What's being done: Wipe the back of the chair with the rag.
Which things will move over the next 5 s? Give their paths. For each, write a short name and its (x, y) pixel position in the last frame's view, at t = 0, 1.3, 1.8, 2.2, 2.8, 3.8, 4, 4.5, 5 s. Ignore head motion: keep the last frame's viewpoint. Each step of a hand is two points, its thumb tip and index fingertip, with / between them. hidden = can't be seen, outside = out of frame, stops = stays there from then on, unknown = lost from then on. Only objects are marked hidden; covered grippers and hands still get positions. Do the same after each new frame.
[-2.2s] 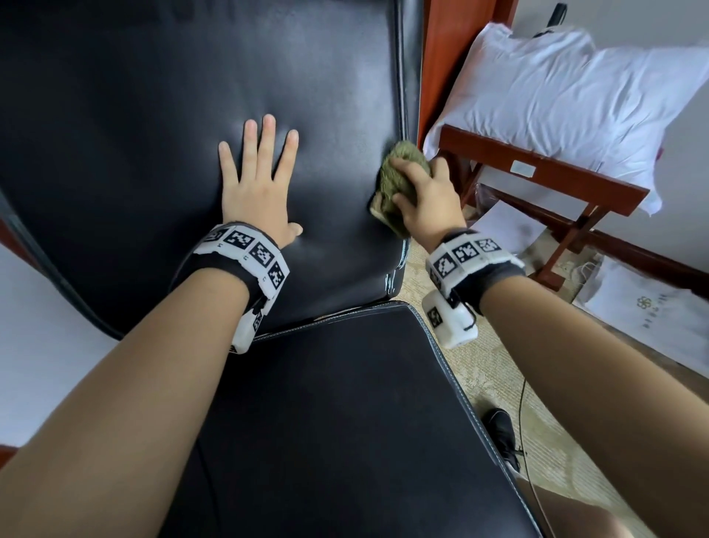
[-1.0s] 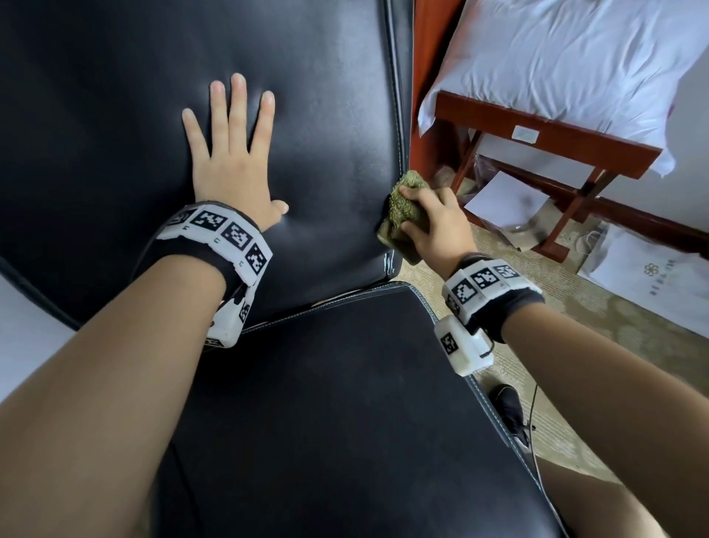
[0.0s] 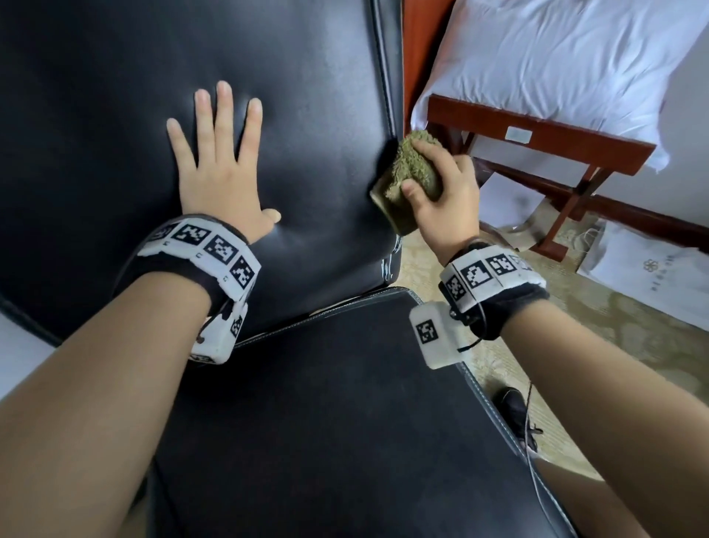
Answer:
olive green rag: (407, 180) (419, 223) (400, 255) (393, 246) (397, 256) (377, 264) (376, 267) (396, 254) (403, 251)
right hand: (409, 183)/(417, 141) (411, 237)/(417, 203) (395, 267)/(399, 236) (390, 248)/(416, 215) (393, 259)/(421, 237) (381, 259)/(396, 248) (379, 264)/(393, 253) (401, 254)/(421, 240) (410, 251)/(428, 234)

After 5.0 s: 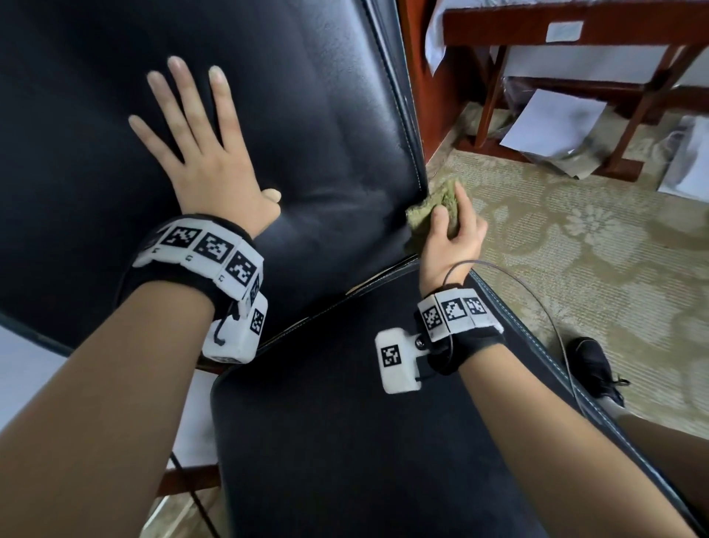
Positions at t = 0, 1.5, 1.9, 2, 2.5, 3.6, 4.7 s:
olive green rag: (431, 211) (422, 70) (427, 160) (436, 190) (328, 11) outside outside
left hand: (277, 190)/(212, 70) (278, 199)/(208, 71) (279, 199)/(209, 72) (278, 199)/(209, 71) (280, 200)/(205, 71) outside outside
right hand: (439, 209)/(459, 184) (415, 85)/(428, 28) (421, 174)/(421, 134) (434, 200)/(431, 165) (325, 55)/outside outside outside

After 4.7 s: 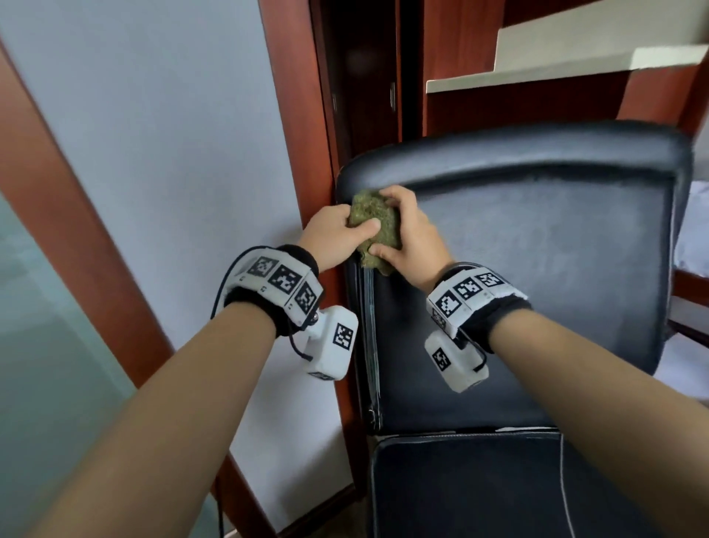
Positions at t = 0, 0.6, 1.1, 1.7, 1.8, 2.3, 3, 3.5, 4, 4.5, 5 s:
olive green rag: (376, 227) (370, 213) (353, 224) (266, 286) (262, 289) (269, 290) (273, 302) (258, 276) (271, 289) (276, 282) (288, 321)
black leather swivel chair: (504, 383) (504, 383) (492, 378) (432, 409) (429, 413) (436, 406) (443, 408) stops
left hand: (378, 221)/(373, 236) (363, 200)/(349, 174) (344, 213)/(328, 179) (263, 269)/(250, 238) (251, 275)/(241, 238) (301, 309)/(257, 243) (283, 302)/(261, 255) (276, 272)/(238, 242) (291, 288)/(257, 254) (290, 290)/(269, 252) (303, 328)/(280, 292)
right hand: (371, 252)/(380, 195) (419, 186)/(414, 172) (378, 154)/(372, 137) (282, 189)/(268, 163) (300, 200)/(283, 162) (348, 306)/(357, 253) (350, 306)/(359, 252) (354, 308)/(364, 258) (362, 310)/(363, 260) stops

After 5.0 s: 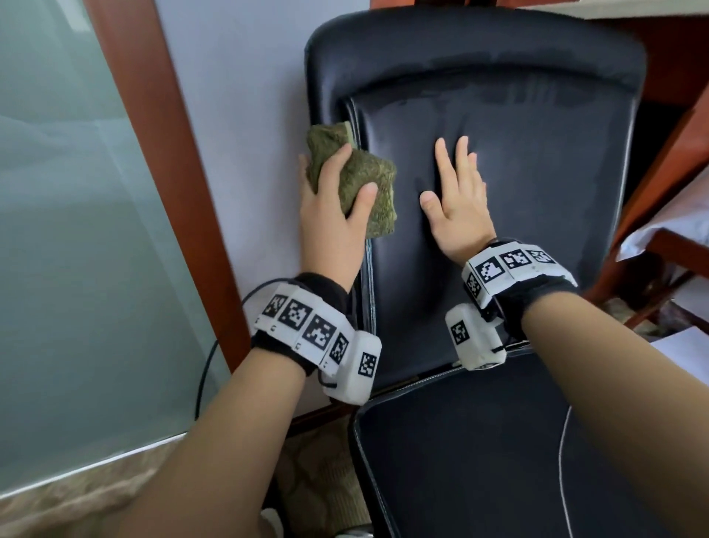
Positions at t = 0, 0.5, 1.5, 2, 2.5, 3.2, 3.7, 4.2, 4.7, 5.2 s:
olive green rag: (353, 179) (376, 137) (370, 168) (374, 216) (375, 203) (373, 281) (388, 177) (389, 265) (362, 165) (369, 222)
left hand: (369, 184)/(349, 147) (396, 156)/(370, 108) (383, 177)/(364, 140) (387, 223)/(372, 189) (385, 200)/(368, 166) (383, 284)/(372, 253) (403, 184)/(384, 140) (398, 285)/(387, 242) (377, 174)/(355, 131) (382, 234)/(366, 195)
right hand: (425, 191)/(440, 140) (422, 188)/(439, 142) (426, 192)/(439, 144) (428, 191)/(441, 143) (427, 192)/(440, 144) (432, 192)/(445, 145) (430, 193)/(443, 145) (428, 199)/(440, 151) (430, 199)/(442, 152) (424, 230)/(437, 184)

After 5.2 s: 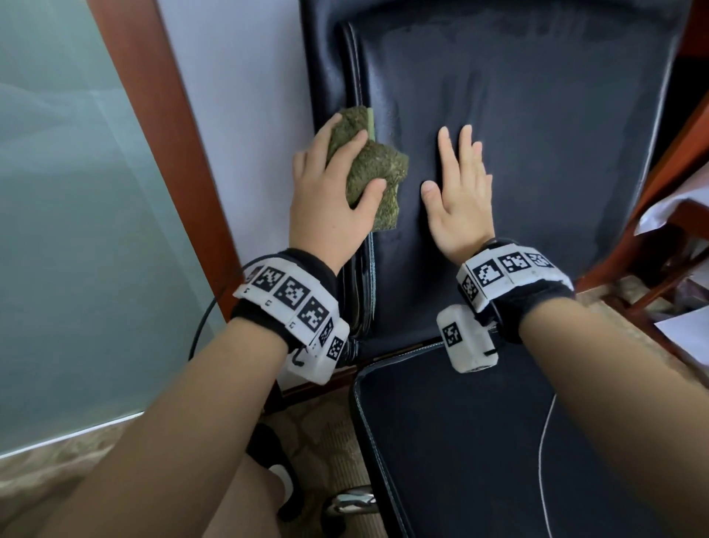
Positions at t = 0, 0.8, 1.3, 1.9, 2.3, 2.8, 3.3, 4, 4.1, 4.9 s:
olive green rag: (367, 167) (358, 90) (370, 206) (352, 147) (376, 202) (375, 213) (371, 160) (378, 271) (370, 237) (348, 103)
left hand: (381, 179)/(364, 138) (362, 98)/(349, 45) (369, 217)/(368, 177) (355, 150)/(339, 109) (383, 210)/(372, 174) (380, 222)/(374, 186) (380, 168)/(369, 131) (386, 276)/(384, 246) (378, 245)/(372, 210) (354, 104)/(348, 65)

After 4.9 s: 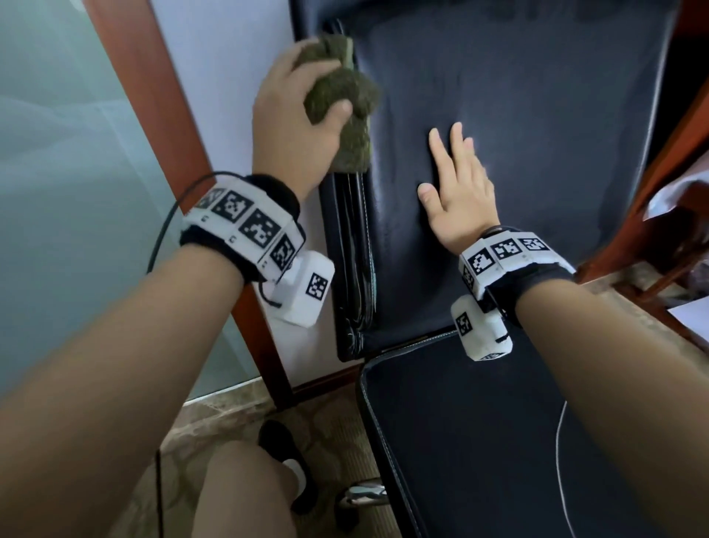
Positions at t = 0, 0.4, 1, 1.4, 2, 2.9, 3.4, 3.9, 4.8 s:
olive green rag: (339, 102) (356, 151) (369, 260) (359, 200) (375, 254) (370, 264) (365, 254) (371, 273) (367, 290)
left hand: (344, 103)/(337, 66) (360, 155)/(356, 114) (372, 271)/(370, 237) (363, 204)/(354, 167) (376, 261)/(375, 230) (379, 266)/(359, 239) (372, 255)/(359, 221) (377, 276)/(368, 236) (372, 294)/(360, 262)
right hand: (425, 182)/(436, 129) (424, 183)/(436, 131) (429, 184)/(439, 131) (424, 207)/(439, 148) (423, 203)/(439, 153) stops

